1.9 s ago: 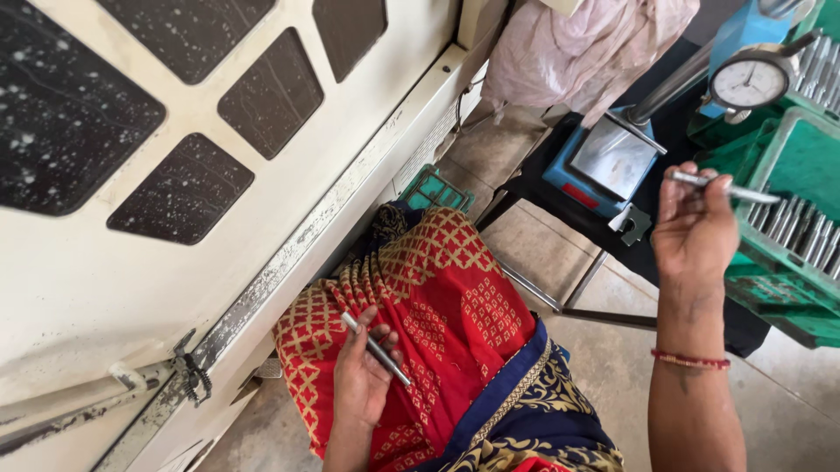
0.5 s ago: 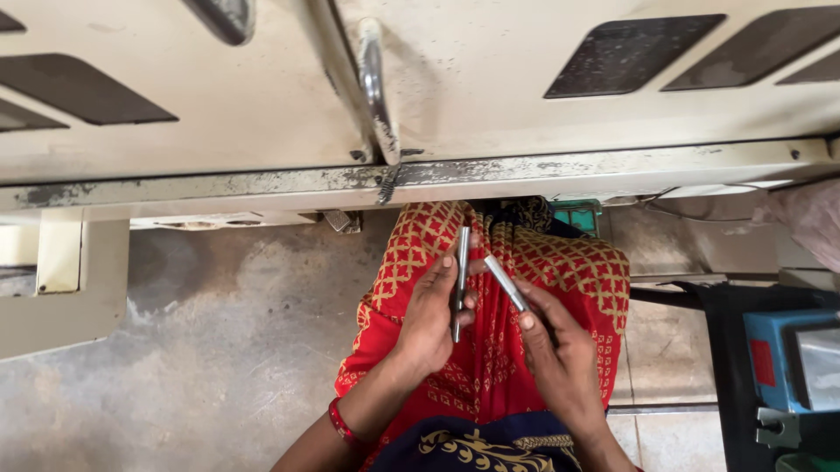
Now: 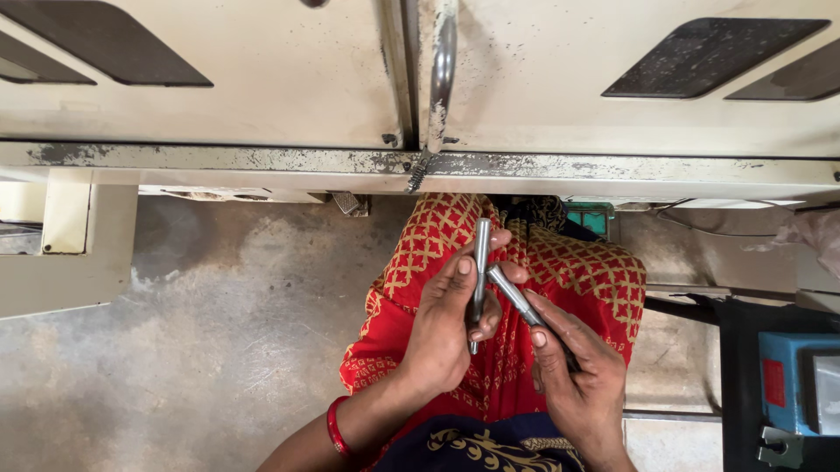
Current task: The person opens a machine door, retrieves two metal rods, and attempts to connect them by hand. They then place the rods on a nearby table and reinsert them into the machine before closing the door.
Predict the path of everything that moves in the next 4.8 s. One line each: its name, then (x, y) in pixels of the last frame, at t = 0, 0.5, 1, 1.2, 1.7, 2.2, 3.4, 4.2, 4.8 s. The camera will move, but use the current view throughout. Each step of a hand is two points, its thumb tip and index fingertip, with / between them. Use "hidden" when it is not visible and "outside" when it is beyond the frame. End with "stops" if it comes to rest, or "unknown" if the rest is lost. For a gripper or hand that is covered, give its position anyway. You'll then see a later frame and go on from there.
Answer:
steel rod: (478, 285) (476, 279) (482, 299) (484, 283) (477, 297) (509, 300) (452, 290) (458, 297) (453, 299)
steel rod: (525, 308) (492, 301) (525, 295) (548, 299) (556, 294) (558, 284) (508, 313) (496, 311) (508, 326)
left hand: (463, 257)/(500, 236) (455, 271)/(494, 243) (454, 280)/(501, 250) (476, 287)/(498, 245) (465, 273)/(495, 247) (497, 296)/(513, 262) (419, 249)/(489, 246) (428, 265)/(493, 291) (418, 264)/(491, 287)
right hand: (534, 334)/(535, 297) (507, 326)/(506, 302) (548, 307)/(520, 287) (558, 310)/(529, 290) (562, 306)/(527, 291) (535, 301)/(528, 275) (519, 334)/(514, 292) (512, 343)/(516, 309) (517, 349)/(519, 310)

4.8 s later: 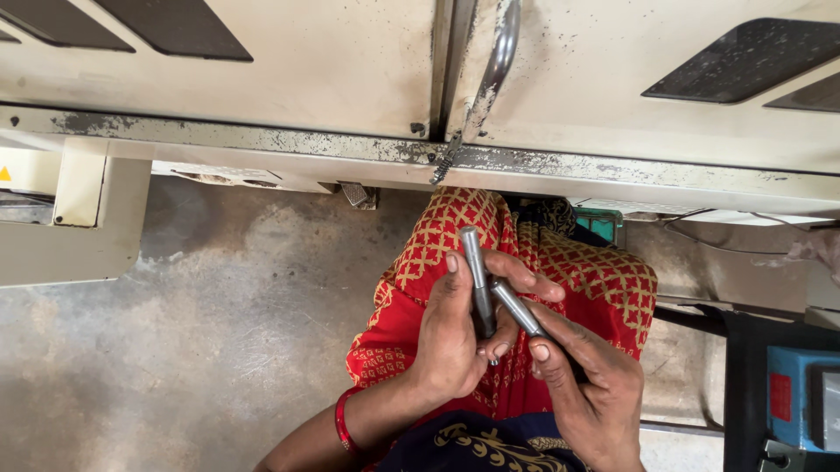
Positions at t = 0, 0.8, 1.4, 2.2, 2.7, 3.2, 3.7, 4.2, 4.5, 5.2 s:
steel rod: (529, 323) (537, 321) (533, 318) (514, 312) (528, 305) (539, 327) (521, 321) (512, 311) (534, 313) (551, 325)
left hand: (447, 254)/(519, 282) (460, 255)/(524, 296) (464, 257)/(523, 296) (464, 267)/(521, 298) (455, 263)/(537, 283) (457, 259)/(541, 285) (467, 270)/(526, 305) (457, 276)/(521, 300) (454, 265)/(530, 286) (487, 274)/(529, 261)
right hand: (537, 346)/(540, 307) (550, 343)/(549, 310) (552, 341)/(546, 306) (534, 341)/(530, 309) (542, 324)/(520, 301) (554, 346)/(541, 314) (539, 347)/(538, 319) (521, 336)/(520, 310) (551, 324)/(519, 306) (565, 328)/(529, 311)

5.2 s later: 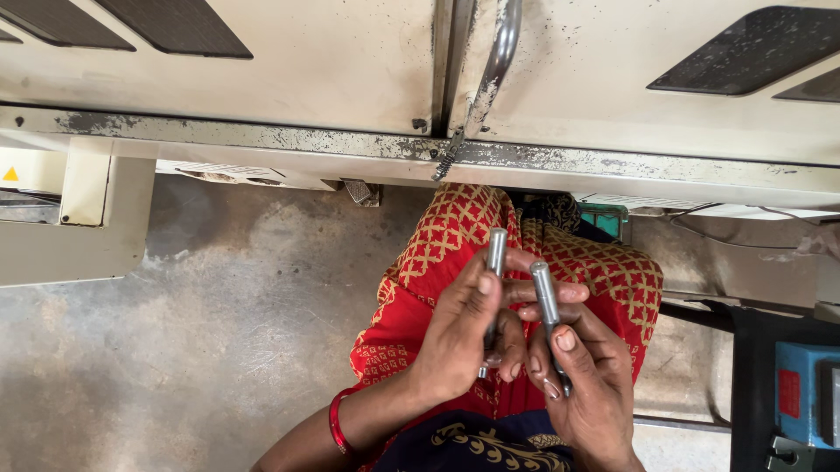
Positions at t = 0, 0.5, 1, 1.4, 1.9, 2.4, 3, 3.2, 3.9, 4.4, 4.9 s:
steel rod: (491, 302) (505, 303) (530, 293) (539, 314) (537, 325) (519, 282) (533, 335) (528, 337) (555, 297) (537, 322) (537, 323)
steel rod: (551, 325) (552, 318) (545, 306) (559, 315) (551, 327) (529, 283) (545, 337) (536, 334) (562, 301) (555, 320) (559, 318)
left hand: (487, 274)/(530, 261) (494, 280)/(541, 251) (535, 314)/(553, 272) (550, 331)/(563, 296) (550, 339)/(570, 306) (530, 298)/(538, 249) (559, 353)/(578, 317) (570, 349)/(585, 328) (536, 317)/(560, 272) (529, 318)/(539, 285) (520, 305)/(540, 293)
right hand: (565, 328)/(529, 311) (560, 324)/(530, 299) (535, 328)/(544, 298) (535, 329)/(537, 300) (515, 332)/(518, 320) (513, 306)/(504, 303) (505, 324)/(511, 295) (512, 320)/(519, 280) (522, 323)/(518, 311) (533, 343)/(509, 328) (539, 342)/(513, 312)

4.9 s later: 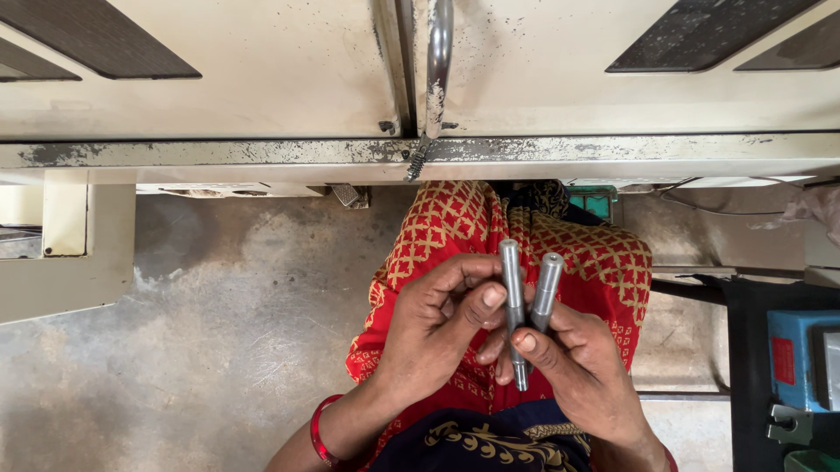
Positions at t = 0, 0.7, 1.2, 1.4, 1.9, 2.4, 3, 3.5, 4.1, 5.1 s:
steel rod: (514, 312) (491, 301) (501, 288) (504, 286) (503, 284) (499, 297) (500, 288) (493, 307) (493, 286) (680, 296)
steel rod: (541, 304) (553, 313) (527, 309) (517, 311) (519, 306) (543, 292) (516, 310) (542, 288) (572, 263) (686, 311)
left hand: (495, 296)/(516, 281) (470, 283)/(520, 265) (484, 289)/(526, 264) (493, 292)/(527, 265) (495, 291)/(528, 267) (487, 285)/(530, 275) (490, 286)/(530, 273) (477, 286)/(522, 292) (483, 288)/(514, 265) (582, 291)/(597, 255)
right hand: (521, 331)/(496, 303) (533, 310)/(550, 288) (516, 303)/(541, 286) (511, 308)/(538, 288) (511, 305)/(530, 285) (523, 295)/(541, 283) (508, 305)/(530, 292) (521, 290)/(540, 288) (552, 280)/(539, 254) (682, 307)/(655, 302)

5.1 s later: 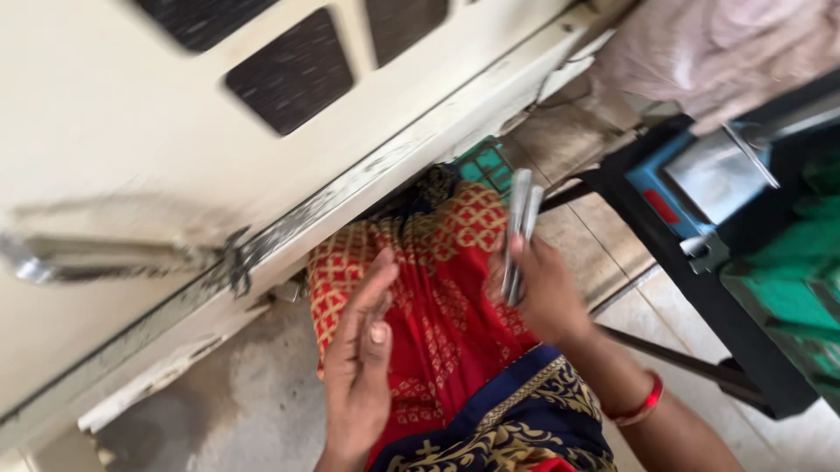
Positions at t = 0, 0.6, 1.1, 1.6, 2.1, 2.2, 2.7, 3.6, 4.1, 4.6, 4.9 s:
steel rod: (514, 233) (715, 276) (680, 270) (660, 287) (479, 293) (459, 307) (441, 323) (433, 343) (415, 312) (411, 339) (420, 343)
steel rod: (526, 243) (728, 283) (681, 290) (672, 307) (521, 288) (507, 298) (488, 300) (450, 335) (424, 305) (427, 317) (450, 338)
large flat metal snap gauge: hidden hidden hidden hidden (459, 310) (454, 304) (427, 327) (422, 332) (392, 321) (399, 339) (405, 339)
left hand: (381, 326)/(389, 276) (541, 308)/(546, 286) (549, 313)/(551, 290) (527, 307)/(532, 294) (444, 279)/(463, 279) (436, 280)/(457, 282) (408, 285)/(436, 293) (409, 299)/(427, 315) (378, 295)/(400, 301) (388, 303)/(412, 319) (393, 314)/(412, 321)
right hand: (520, 243)/(501, 251) (702, 282)/(708, 278) (676, 286)/(696, 267) (663, 301)/(669, 277) (505, 316)/(490, 290) (493, 322)/(477, 300) (469, 330)/(463, 320) (418, 364)/(436, 346) (426, 332)/(409, 302) (420, 344)/(420, 321) (423, 357)/(417, 338)

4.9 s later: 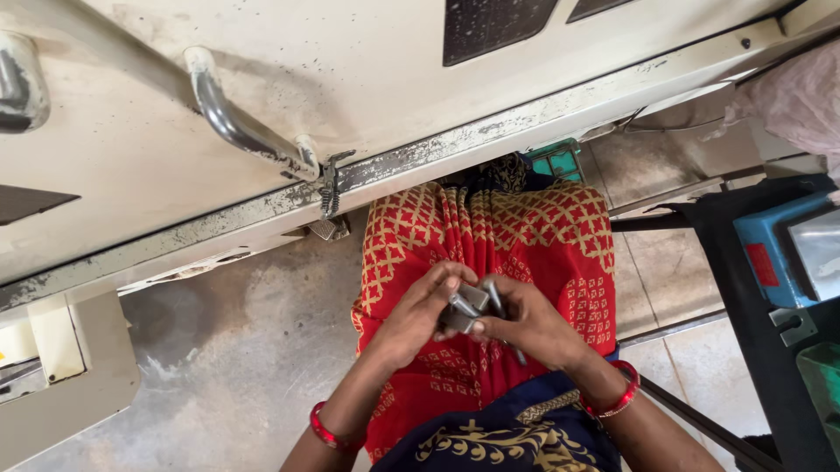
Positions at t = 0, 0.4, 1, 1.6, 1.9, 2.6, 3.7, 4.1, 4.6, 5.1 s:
steel rod: (472, 313) (481, 314) (625, 310) (816, 325) (766, 318) (591, 292) (465, 288) (471, 298) (506, 250) (493, 247)
steel rod: (504, 319) (512, 315) (652, 274) hidden hidden hidden (525, 297) (510, 306) (486, 297) (522, 249)
large flat metal snap gauge: (466, 303) (481, 296) (609, 263) (823, 245) stops
small flat metal snap gauge: (793, 325) (793, 325) (793, 325) (766, 312) (751, 305) (568, 286) (463, 289) (475, 284) (472, 328) (444, 299)
left hand: (456, 278)/(470, 291) (471, 288)/(479, 281) (511, 278)/(519, 264) (535, 284)/(538, 277) (543, 293)/(546, 284) (548, 275)/(556, 271) (453, 256)/(475, 270) (462, 258)/(479, 272) (487, 316)/(486, 329) (436, 272)/(457, 279)
right hand: (472, 327)/(470, 308) (473, 333)/(476, 325) (620, 283)/(603, 284) (794, 298)/(787, 306) (726, 314)/(785, 313) (581, 304)/(572, 299) (480, 304)/(480, 301) (465, 325)/(484, 326) (494, 233)/(467, 237) (484, 263)/(469, 251)

